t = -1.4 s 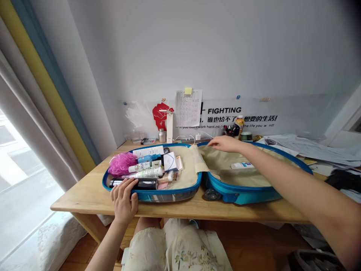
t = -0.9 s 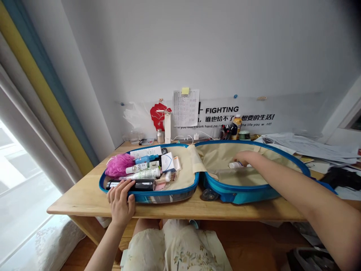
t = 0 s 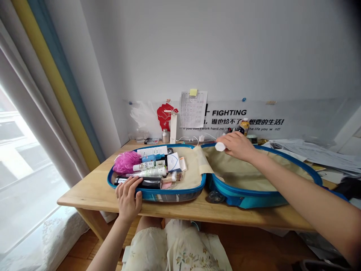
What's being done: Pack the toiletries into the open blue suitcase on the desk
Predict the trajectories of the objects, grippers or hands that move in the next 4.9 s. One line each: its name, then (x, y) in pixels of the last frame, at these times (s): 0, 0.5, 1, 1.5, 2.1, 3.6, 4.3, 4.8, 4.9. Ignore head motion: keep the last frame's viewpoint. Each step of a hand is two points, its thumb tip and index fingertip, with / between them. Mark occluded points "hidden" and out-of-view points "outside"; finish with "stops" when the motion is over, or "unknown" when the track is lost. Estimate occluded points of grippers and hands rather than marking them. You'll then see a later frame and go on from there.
white toothpaste tube: (222, 146) (169, 156) (169, 170) (136, 165) stops
black cylindrical bottle: (144, 183) (144, 183) (144, 183) (144, 183) (144, 183) (109, 172) (111, 170) (197, 165) (201, 164)
open blue suitcase: (208, 175) (208, 175) (208, 175) (208, 175) (204, 175) (168, 174) stops
left hand: (139, 190)/(141, 178) (139, 190)/(142, 178) (139, 190)/(142, 177) (167, 191)/(170, 182) (177, 191)/(177, 190) (105, 174)/(111, 168) (106, 175)/(112, 166) (197, 172)/(197, 155) (211, 177)/(208, 161)
right hand: (223, 149)/(216, 144) (170, 166)/(168, 173) (178, 166)/(167, 164) (268, 177)/(260, 173) (264, 196)/(266, 194) (258, 194)/(248, 184) (258, 194)/(248, 184) (257, 189)/(245, 181) (256, 189)/(243, 180)

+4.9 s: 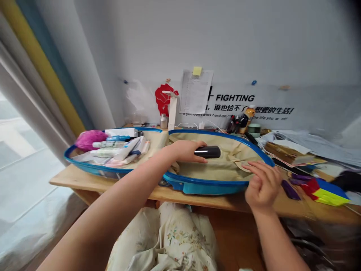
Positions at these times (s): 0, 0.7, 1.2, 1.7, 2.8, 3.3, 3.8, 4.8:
white toothpaste tube: (127, 149) (127, 149) (127, 149) (127, 149) (140, 139) (219, 144) (223, 158) (224, 158)
black cylindrical bottle: (202, 152) (209, 177) (212, 178) (215, 178) stops
left hand: (211, 166)/(210, 149) (201, 178)/(205, 172) (201, 172)/(204, 167) (131, 127)/(133, 123) (136, 147)/(131, 141) (209, 152)/(204, 143) (215, 162)/(214, 155) (166, 126)/(168, 122)
right hand: (260, 182)/(246, 171) (256, 184)/(243, 178) (256, 184)/(244, 178) (257, 185)/(244, 179) (257, 185)/(246, 177) (267, 188)/(260, 171) (266, 188)/(259, 172) (266, 187)/(258, 173)

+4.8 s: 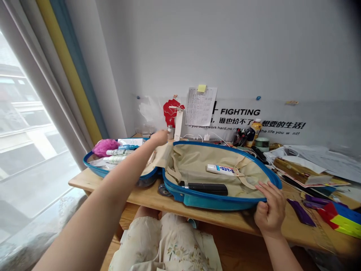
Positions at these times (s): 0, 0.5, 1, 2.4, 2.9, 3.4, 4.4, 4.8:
long white printed box: (130, 142) (130, 142) (139, 132) (206, 182) (201, 182) stops
white packet with blue curve: (144, 154) (144, 154) (144, 154) (144, 154) (144, 154) (144, 154) (154, 135) (226, 149)
left hand: (167, 138)/(169, 134) (140, 148)/(143, 136) (146, 135)/(146, 126) (215, 184)/(212, 177) unknown

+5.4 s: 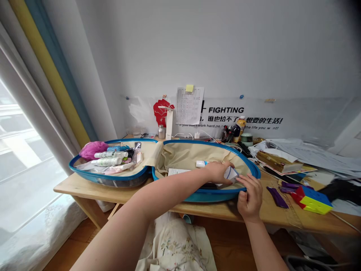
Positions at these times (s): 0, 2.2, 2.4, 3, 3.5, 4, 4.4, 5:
white packet with blue curve: (231, 174) (223, 179) stops
small flat pink box: (139, 157) hidden (138, 160) (210, 163) (217, 172) (214, 172) stops

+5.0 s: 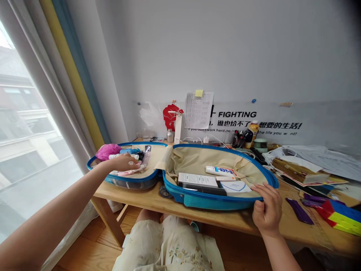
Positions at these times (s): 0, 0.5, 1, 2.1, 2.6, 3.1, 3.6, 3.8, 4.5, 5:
pack of cotton swabs: (134, 167) (136, 167) (213, 162) (235, 187) stops
slim clear bottle with white cap: (116, 157) (116, 157) (116, 157) (116, 157) (116, 157) (122, 160) (124, 160) (125, 159) (198, 161) (194, 169)
left hand: (138, 167)/(135, 164) (138, 161)/(136, 162) (202, 154)/(205, 156) (205, 153)/(206, 152) (124, 150)/(129, 149) (119, 163)/(127, 157) (122, 164)/(128, 157) (122, 165)/(129, 157) (195, 167)/(200, 156) (192, 174)/(195, 166)

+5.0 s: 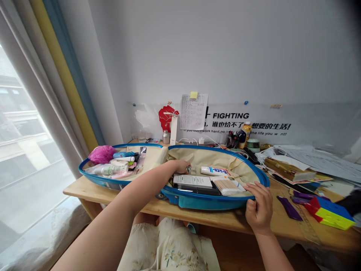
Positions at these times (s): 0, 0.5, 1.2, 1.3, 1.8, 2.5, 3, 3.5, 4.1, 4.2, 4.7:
clear bottle with pale green label: (103, 170) (103, 170) (103, 170) (106, 169) (117, 152) (191, 161) (189, 164) (188, 166) (185, 166) stops
left hand: (187, 175)/(191, 167) (189, 169)/(192, 166) (111, 171)/(118, 165) (108, 175)/(115, 168) (120, 160)/(122, 152) (187, 164)/(189, 159) (186, 168)/(185, 163) (186, 169)/(185, 166) (188, 152)/(190, 151) (180, 144)/(183, 143) (127, 157)/(129, 152)

